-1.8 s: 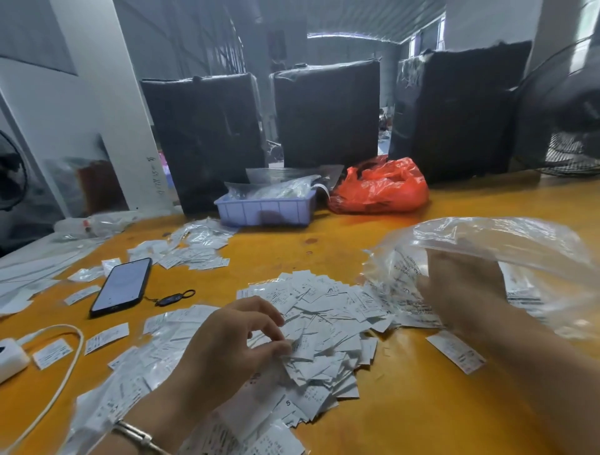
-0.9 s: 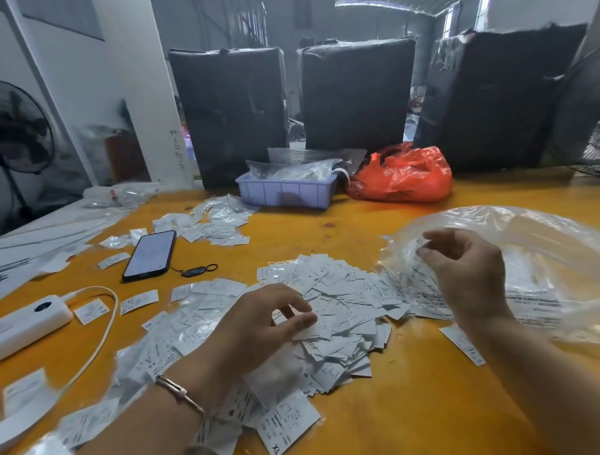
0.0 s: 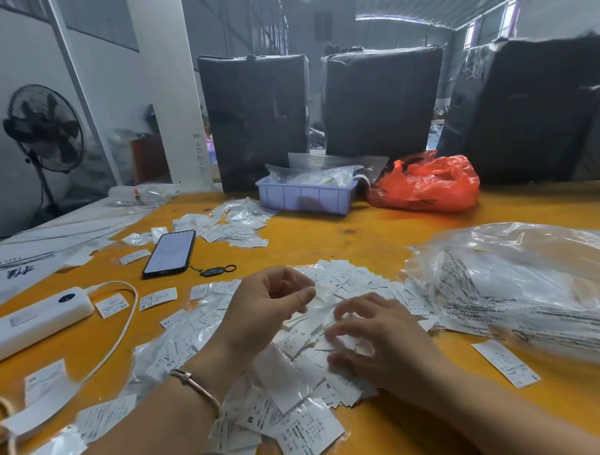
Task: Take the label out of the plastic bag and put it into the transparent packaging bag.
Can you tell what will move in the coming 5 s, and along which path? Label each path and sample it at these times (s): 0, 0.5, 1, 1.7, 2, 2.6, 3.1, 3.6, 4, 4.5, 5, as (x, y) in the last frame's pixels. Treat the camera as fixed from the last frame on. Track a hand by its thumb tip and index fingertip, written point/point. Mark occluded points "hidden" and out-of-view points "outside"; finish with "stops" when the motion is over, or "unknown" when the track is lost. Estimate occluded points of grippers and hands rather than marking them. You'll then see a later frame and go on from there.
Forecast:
white size S label: hidden hidden (370, 333) (366, 316) (370, 317) (412, 300) (390, 289) (373, 292) (370, 301) (374, 308) (361, 313)
small transparent packaging bag: (307, 310) (320, 310) (324, 308) (326, 310) (324, 311) (323, 310) (329, 341) (339, 350) (341, 352) (338, 350) (332, 351)
left hand: (313, 292)/(313, 289) (309, 295)/(309, 297) (319, 301)/(316, 302) (317, 294)/(321, 303) (325, 309)/(322, 301) (324, 302)/(328, 306) (348, 331)/(336, 333) (351, 343)/(337, 337) (352, 343)/(343, 339) (349, 333)/(340, 339) (349, 330)/(338, 339)
right hand: (323, 357)/(319, 333) (361, 341)/(368, 347) (355, 357)/(359, 309) (373, 306)/(375, 310) (377, 313)/(394, 307) (398, 289)/(401, 283) (380, 305)/(383, 298) (380, 297)/(365, 295) (372, 311)/(359, 313) (371, 311)/(368, 318) (372, 307)/(371, 297)

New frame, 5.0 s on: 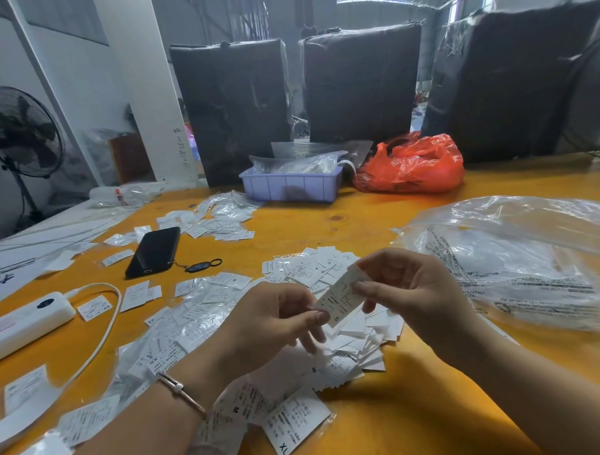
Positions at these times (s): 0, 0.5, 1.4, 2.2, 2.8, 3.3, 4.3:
white size S label: (342, 296) (331, 314) (340, 303) (358, 274) (352, 298) (349, 302) (358, 258)
small transparent packaging bag: (316, 336) (315, 331) (318, 327) (318, 313) (313, 328) (313, 332) (324, 319)
left hand: (331, 314)/(322, 323) (325, 323)/(323, 312) (333, 316)/(330, 297) (312, 299)/(316, 287) (319, 313)/(323, 293) (322, 323)/(325, 299) (324, 308)/(322, 310)
right hand: (353, 289)/(352, 279) (349, 307)/(350, 306) (348, 307)/(345, 305) (362, 278)/(364, 240) (356, 299)/(343, 267) (351, 306)/(341, 259) (366, 265)/(356, 253)

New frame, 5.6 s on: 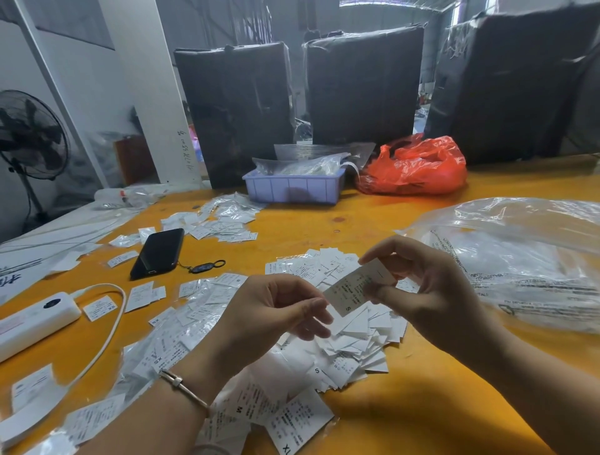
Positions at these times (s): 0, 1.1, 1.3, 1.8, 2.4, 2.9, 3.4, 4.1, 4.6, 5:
white size S label: (358, 287) (317, 318) (315, 311) (260, 301) hidden hidden hidden hidden hidden hidden
small transparent packaging bag: (322, 324) (315, 322) (313, 315) (258, 305) (237, 324) hidden hidden hidden hidden hidden
white size XL label: hidden hidden hidden hidden (356, 338) (354, 306) (325, 319) (325, 327) (332, 308) (341, 318)
small transparent packaging bag: hidden hidden hidden hidden hidden hidden hidden hidden (366, 312) (349, 323)
left hand: (323, 302)/(325, 305) (330, 305)/(330, 300) (325, 300)/(326, 294) (277, 280)/(284, 276) (244, 308)/(257, 303) (316, 282)/(320, 284) (315, 311)/(311, 308) (313, 316)/(323, 313) (321, 303)/(323, 302) (332, 303)/(336, 309)
right hand: (366, 287)/(365, 269) (337, 300)/(329, 295) (343, 295)/(337, 284) (366, 300)/(355, 282) (331, 329)/(329, 321) (350, 291)/(344, 292) (412, 262)/(401, 266) (478, 252)/(467, 257) (361, 302)/(358, 274) (348, 321)/(341, 285)

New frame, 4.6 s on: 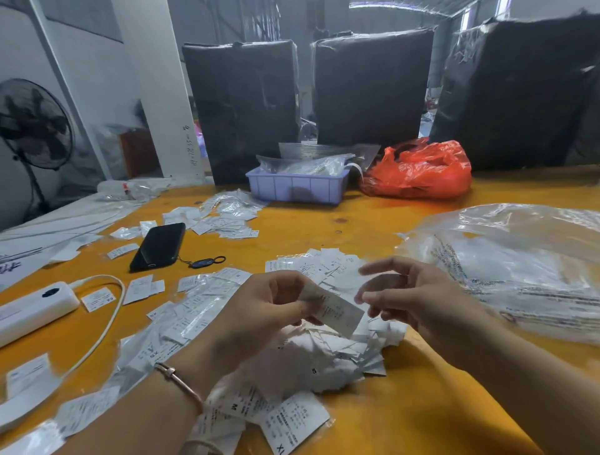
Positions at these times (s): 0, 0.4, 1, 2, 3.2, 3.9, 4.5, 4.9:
white size XL label: (332, 309) (340, 319) (357, 266) (344, 295) (371, 269) (375, 278) (350, 298) (340, 294)
small transparent packaging bag: (366, 314) (349, 324) (335, 305) (338, 320) (328, 310) (330, 312) (324, 322) (323, 320)
left hand: (321, 303)/(322, 302) (332, 303)/(336, 309) (321, 301)/(322, 291) (339, 306)/(336, 308) (328, 304)/(323, 299) (328, 304)/(325, 300) (333, 312)/(334, 313) (332, 306)/(334, 305)
right hand: (361, 303)/(359, 275) (348, 322)/(341, 286) (366, 272)/(369, 275) (339, 316)/(351, 319) (385, 276)/(378, 256) (387, 280)/(374, 265) (358, 290)/(348, 266) (356, 284)/(349, 268)

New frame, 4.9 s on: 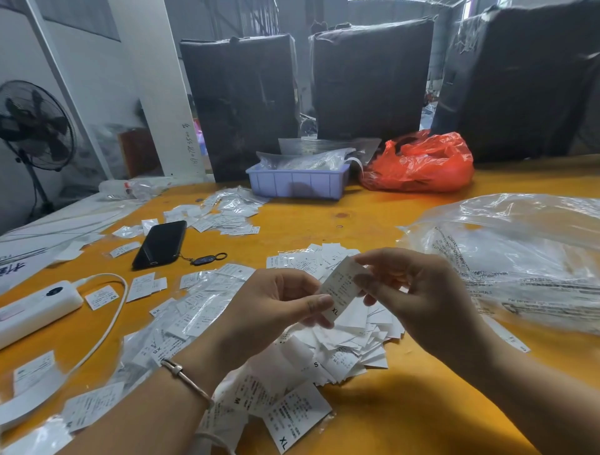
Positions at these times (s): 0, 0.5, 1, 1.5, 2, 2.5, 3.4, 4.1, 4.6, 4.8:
white size XL label: (340, 288) (335, 290) (325, 304) (311, 324) (315, 320) hidden hidden hidden hidden hidden
small transparent packaging bag: (323, 314) (324, 311) (321, 312) (311, 326) (315, 322) (235, 311) hidden hidden hidden hidden
small transparent packaging bag: hidden hidden hidden hidden hidden hidden (421, 256) (329, 304) (320, 304) (316, 308)
white size M label: hidden hidden hidden hidden hidden hidden hidden hidden (364, 302) (367, 282)
left hand: (332, 300)/(335, 299) (331, 297)/(333, 298) (332, 300)/(332, 301) (334, 298)/(333, 302) (329, 297)/(333, 278) (240, 271)/(252, 279) (286, 280)/(290, 276) (317, 301)/(315, 301) (310, 303)/(309, 279) (309, 303)/(318, 289)
right hand: (356, 277)/(349, 261) (356, 276)/(348, 262) (353, 288)/(345, 281) (341, 299)/(331, 301) (351, 299)/(341, 281) (458, 256)/(445, 261) (429, 238)/(430, 248) (353, 293)/(351, 266) (357, 296)/(357, 302) (377, 260)/(375, 268)

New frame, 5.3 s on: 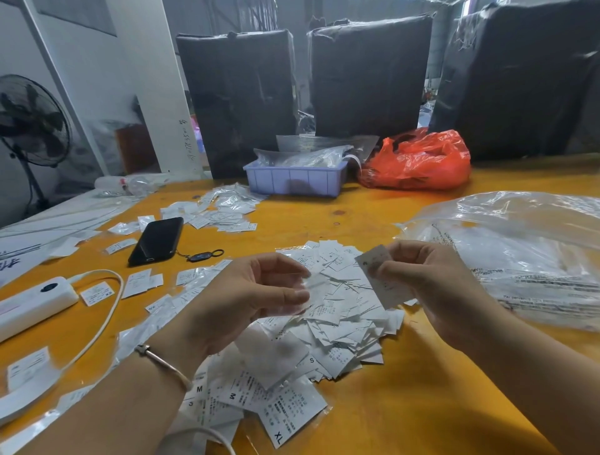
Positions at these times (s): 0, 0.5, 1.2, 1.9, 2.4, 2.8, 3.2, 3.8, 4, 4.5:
small transparent packaging bag: (302, 305) (317, 296) (320, 300) (316, 304) (315, 325) (314, 320) (315, 315) (276, 305) (243, 299) (224, 310)
white size M label: (384, 277) (339, 269) (377, 251) (354, 269) (349, 296) (338, 288) (317, 311) (275, 304) (245, 295) hidden
left hand: (306, 306)/(311, 281) (314, 295)/(312, 286) (314, 293)/(312, 290) (313, 296)/(311, 288) (324, 307)/(320, 308) (324, 300)/(324, 304) (326, 305)/(327, 303) (293, 282)/(297, 274) (259, 273)/(264, 274) (225, 278)/(235, 289)
right hand: (369, 273)/(369, 269) (331, 301)/(323, 291) (364, 260)/(371, 252) (353, 276)/(348, 276) (347, 303)/(346, 303) (357, 273)/(354, 266) (340, 291)/(336, 283) (410, 254)/(396, 254) (462, 255)/(455, 242) (481, 249)/(469, 257)

